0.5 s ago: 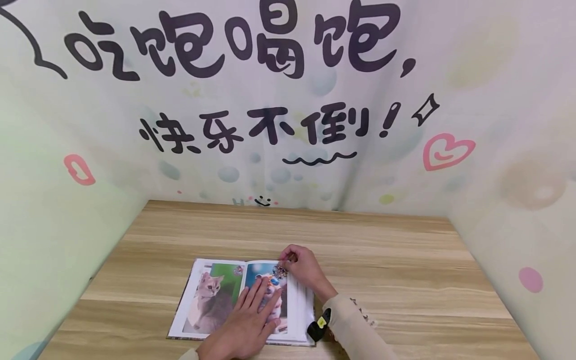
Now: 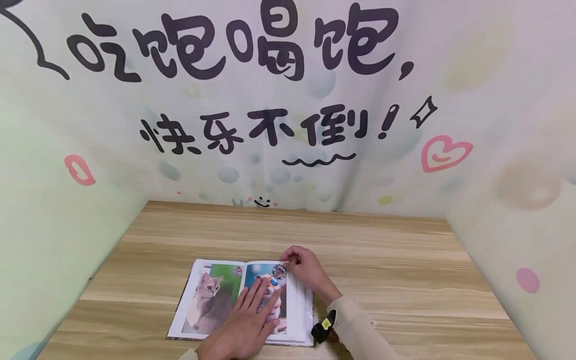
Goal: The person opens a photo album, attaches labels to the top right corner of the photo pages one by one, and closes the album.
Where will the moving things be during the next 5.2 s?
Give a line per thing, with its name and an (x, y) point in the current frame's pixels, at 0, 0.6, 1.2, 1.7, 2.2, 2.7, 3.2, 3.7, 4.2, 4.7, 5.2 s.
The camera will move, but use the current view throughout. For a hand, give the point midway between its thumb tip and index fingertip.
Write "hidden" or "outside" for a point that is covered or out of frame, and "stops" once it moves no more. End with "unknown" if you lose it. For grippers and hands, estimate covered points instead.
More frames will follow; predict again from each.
right hand: (283, 262) (285, 269) (286, 293) (290, 305) (295, 309) unknown

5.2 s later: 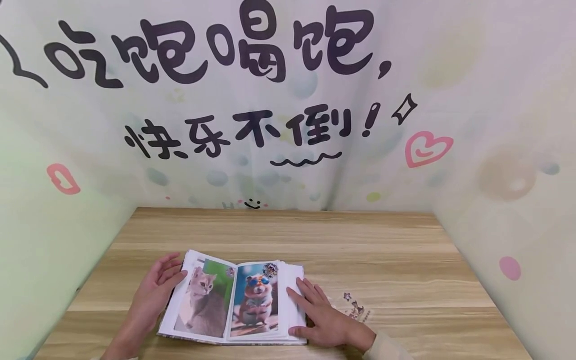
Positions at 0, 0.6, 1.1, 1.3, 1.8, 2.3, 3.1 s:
photo album: (235, 300) (238, 298) (244, 297) (247, 297) (256, 298) (263, 300) (268, 300)
left hand: (183, 261) (194, 257) (207, 260) (212, 260) (227, 260) (245, 261) (267, 267)

